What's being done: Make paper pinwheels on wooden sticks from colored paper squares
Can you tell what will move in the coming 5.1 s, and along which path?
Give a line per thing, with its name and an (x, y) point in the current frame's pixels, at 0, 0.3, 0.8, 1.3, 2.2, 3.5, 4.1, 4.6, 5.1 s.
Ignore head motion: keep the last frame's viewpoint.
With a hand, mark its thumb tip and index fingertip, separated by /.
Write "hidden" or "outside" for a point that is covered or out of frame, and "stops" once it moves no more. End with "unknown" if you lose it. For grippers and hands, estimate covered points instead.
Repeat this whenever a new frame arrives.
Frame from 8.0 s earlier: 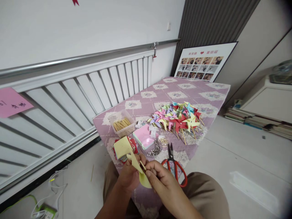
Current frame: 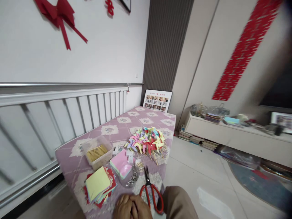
yellow paper square: (98, 182) (98, 182) (98, 182) (98, 182) (98, 178) (97, 179) (98, 160) (105, 173) (113, 190)
left hand: (129, 209)/(134, 202) outside/(131, 213) (94, 192)/(94, 182) (98, 190)/(98, 180) (95, 188)/(98, 181) (95, 182)/(98, 178) (84, 176)/(87, 173) unknown
right hand: (134, 204)/(128, 201) (130, 205)/(125, 197) (122, 214)/(122, 191) (120, 217)/(121, 193) (120, 215)/(121, 192) (120, 214)/(120, 193) (120, 213)/(120, 193) (122, 209)/(120, 193) (129, 200)/(129, 199)

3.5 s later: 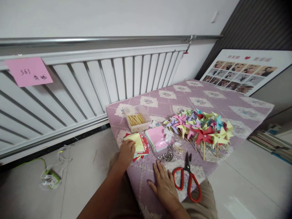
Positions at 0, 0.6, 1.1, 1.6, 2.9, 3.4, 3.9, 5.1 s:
yellow paper square: (135, 142) (137, 128) (142, 142) (148, 160) (158, 168) (154, 163) (157, 168) (158, 168)
left hand: (133, 146)/(136, 143) (125, 137)/(128, 136) unknown
right hand: (150, 179)/(153, 164) (151, 179)/(153, 164) (153, 178)/(154, 165) (164, 180)/(164, 178) (168, 174)/(166, 173) (167, 186)/(166, 180) (165, 184)/(163, 185) (165, 178)/(165, 184)

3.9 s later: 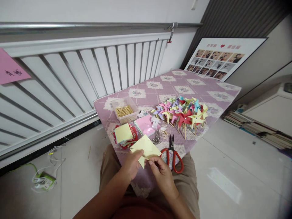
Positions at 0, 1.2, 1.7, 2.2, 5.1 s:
right hand: (150, 161)/(148, 162) (150, 156)/(150, 161) (159, 157)/(159, 158) (165, 153)/(164, 152) unknown

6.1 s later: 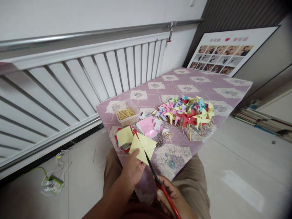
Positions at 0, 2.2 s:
red-handled scissors: (159, 183) (182, 161)
right hand: (156, 189)/(152, 179) (169, 157)/(168, 150)

